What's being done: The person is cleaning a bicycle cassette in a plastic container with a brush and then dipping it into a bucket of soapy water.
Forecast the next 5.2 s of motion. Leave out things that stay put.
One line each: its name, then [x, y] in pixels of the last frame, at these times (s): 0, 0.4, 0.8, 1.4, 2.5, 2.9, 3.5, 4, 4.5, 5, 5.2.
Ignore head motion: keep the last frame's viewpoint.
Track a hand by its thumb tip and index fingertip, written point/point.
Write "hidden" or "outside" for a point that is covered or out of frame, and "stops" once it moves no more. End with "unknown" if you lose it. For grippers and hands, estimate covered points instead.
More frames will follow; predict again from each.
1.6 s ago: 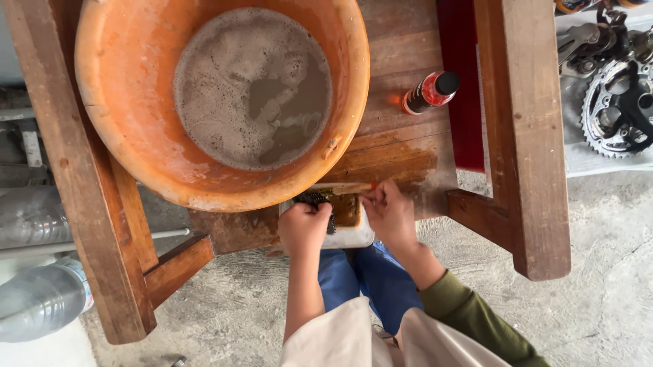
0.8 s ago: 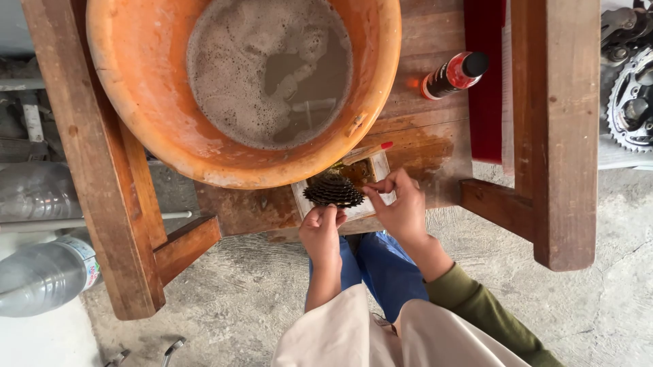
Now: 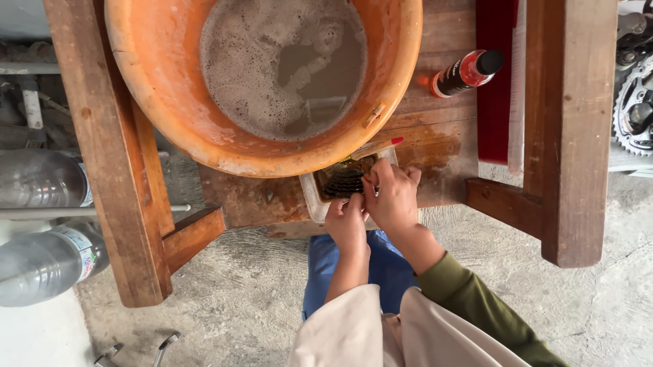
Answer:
dark bicycle cassette: [344, 185] [347, 189] [349, 191] [345, 190] [345, 189] [348, 188] [350, 187] [349, 188] [345, 191] [353, 192] [368, 192]
thin wooden pick: [368, 181] [366, 181] [368, 181] [358, 186] [358, 184] [365, 185] [361, 187] [370, 188] [382, 191] hidden hidden
left hand: [357, 196]/[359, 200] [359, 200]/[361, 202] [360, 202]/[362, 203] [359, 200]/[361, 202] [360, 202]/[361, 205] [359, 201]/[359, 205] [363, 202]/[364, 201] [358, 202]/[359, 206] [343, 206]/[345, 214] [350, 208]/[353, 215] [363, 206]/[367, 214]
right hand: [365, 178]/[375, 179] [370, 183]/[384, 183] [374, 184]/[390, 183] [366, 188]/[390, 194] [364, 185]/[376, 178] [372, 187]/[384, 179] [368, 190]/[383, 185] [378, 191]/[395, 186] [391, 193]/[410, 190] [438, 169]/[450, 154] [457, 172]/[466, 151]

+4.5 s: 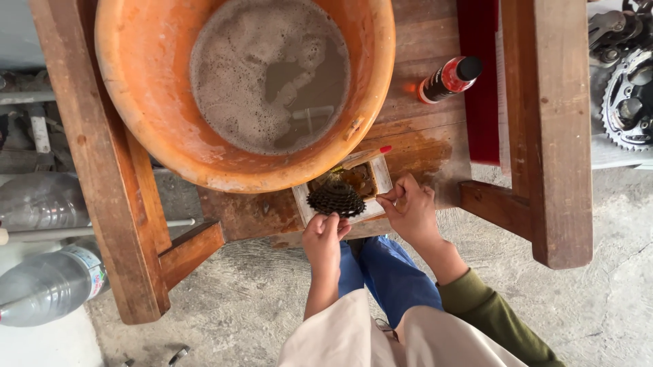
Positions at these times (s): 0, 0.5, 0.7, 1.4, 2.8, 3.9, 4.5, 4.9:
dark bicycle cassette: [336, 200] [343, 200] [357, 199] [468, 190] [450, 205] [295, 203] [277, 158] [226, 73]
twisted metal wire hook: hidden hidden hidden hidden outside [351, 197] [353, 168] [290, 78]
left hand: [334, 214]/[337, 222] [341, 216]/[345, 222] [353, 214]/[358, 221] [461, 212]/[467, 212] [446, 233]/[451, 236] [284, 236]/[280, 232] [240, 204]/[232, 188] [147, 203]/[150, 184]
right hand: [381, 200]/[398, 195] [425, 174]/[437, 158] [439, 177]/[447, 156] outside outside [373, 196]/[378, 189] [372, 165]/[377, 173] [307, 72]/[317, 88]

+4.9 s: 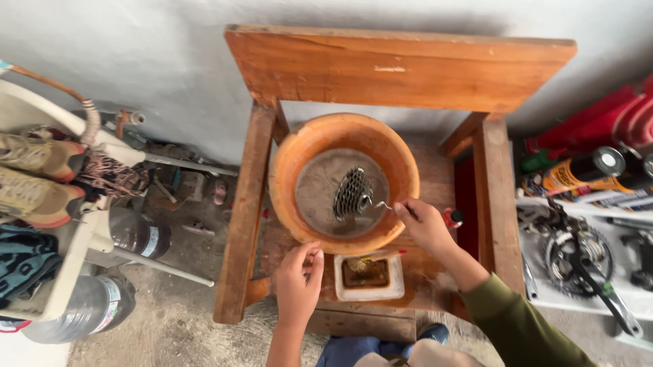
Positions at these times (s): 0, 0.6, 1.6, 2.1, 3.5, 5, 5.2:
dark bicycle cassette: [352, 194] [319, 199] hidden hidden [324, 195] [306, 205] [306, 198]
twisted metal wire hook: [386, 206] [343, 195] hidden hidden [350, 195] [330, 196] [333, 195]
left hand: [320, 253]/[318, 244] [258, 287]/[260, 282] [252, 285]/[254, 279] [249, 284]/[250, 277] [257, 269]/[261, 264] [245, 281]/[248, 275] [256, 254]/[259, 248]
right hand: [397, 207]/[398, 214] [350, 193]/[354, 202] [341, 202]/[343, 201] [342, 204]/[342, 199] [362, 190]/[370, 201] [339, 194]/[345, 197] [341, 191]/[349, 202]

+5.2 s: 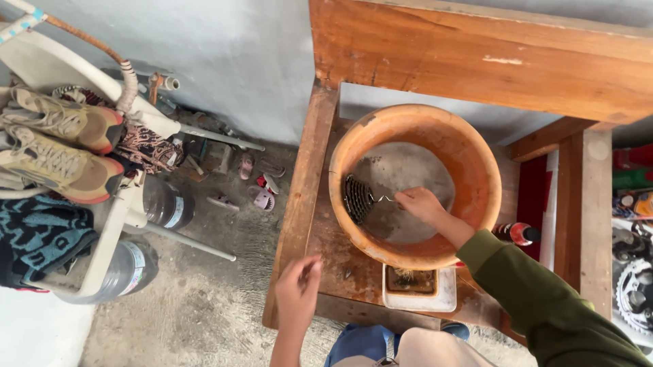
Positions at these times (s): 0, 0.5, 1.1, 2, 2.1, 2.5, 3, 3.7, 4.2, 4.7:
dark bicycle cassette: [357, 199] [376, 192] [416, 191] [390, 214] [385, 213] [381, 219] [394, 233] [404, 295] [397, 281] [404, 287]
red-tipped wooden brush: [423, 270] [423, 270] [423, 270] [423, 270] [423, 270] [423, 270] [423, 270] [423, 270] [425, 269] [452, 285]
twisted metal wire hook: [388, 199] [405, 203] [437, 205] [444, 210] [448, 212] [455, 212] [500, 223] [482, 248] [493, 257] [493, 257]
left hand: [317, 265]/[319, 258] [367, 208]/[362, 201] [422, 220]/[409, 198] [387, 208]/[383, 208] [379, 209]/[376, 208] [373, 215]/[371, 215] [384, 234]/[382, 232] [396, 305]/[395, 302] [398, 290]/[392, 285] [405, 292]/[401, 289]
right hand: [398, 196]/[404, 209] [414, 202]/[421, 218] [443, 206]/[453, 224] [457, 207]/[462, 213] [462, 214]/[467, 218] [468, 221]/[477, 225] [514, 243]/[514, 243] [482, 267]/[491, 250] [431, 276]/[431, 263] [462, 296]/[466, 286]

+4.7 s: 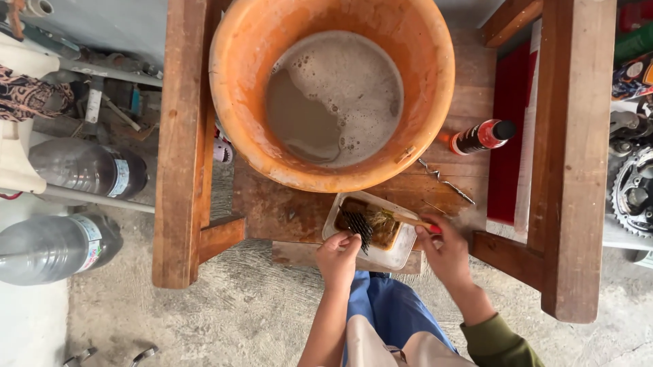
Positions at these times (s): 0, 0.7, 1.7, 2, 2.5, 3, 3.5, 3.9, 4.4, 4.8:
dark bicycle cassette: [356, 230] [369, 222] [360, 225] [362, 223] stops
thin wooden pick: hidden hidden [381, 237] [378, 231] [380, 235] [376, 229] [373, 222] [372, 220] [378, 233] [373, 218]
left hand: [357, 236]/[354, 233] [374, 244]/[369, 238] [363, 243]/[360, 238] [364, 241]/[360, 237] [360, 237]/[359, 239] [361, 237]/[360, 237] [367, 239]/[365, 236] stops
right hand: [419, 230]/[423, 218] [441, 212]/[445, 209] [390, 246]/[385, 234] [384, 240]/[382, 233] [386, 245]/[386, 236] [381, 239]/[380, 230] [380, 233]/[379, 224] [377, 230]/[376, 222] [385, 240]/[383, 232] [377, 227]/[377, 219]

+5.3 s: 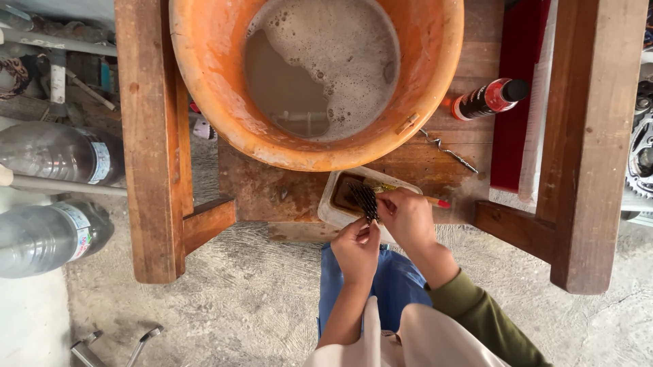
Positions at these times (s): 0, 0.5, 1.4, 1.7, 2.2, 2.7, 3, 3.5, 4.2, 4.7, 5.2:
thin wooden pick: [372, 202] [376, 205] hidden hidden hidden [382, 212] [378, 204] [373, 208] hidden hidden [385, 211]
left hand: [374, 222]/[371, 217] [370, 223]/[368, 219] [374, 228]/[369, 219] [375, 225]/[371, 217] [383, 224]/[377, 217] [372, 217]/[369, 215] [366, 214]/[364, 213] [365, 221]/[363, 220] [361, 218]/[361, 221] [370, 221]/[368, 221] [359, 209]/[359, 210]
right hand: [380, 203]/[381, 197] [381, 214]/[381, 205] [379, 206]/[378, 201] [381, 208]/[381, 202] [385, 215]/[387, 209] [390, 219]/[387, 212] [388, 213]/[387, 206] [379, 218]/[380, 210] [372, 213]/[372, 205] [380, 208]/[382, 201] [391, 216]/[391, 212]

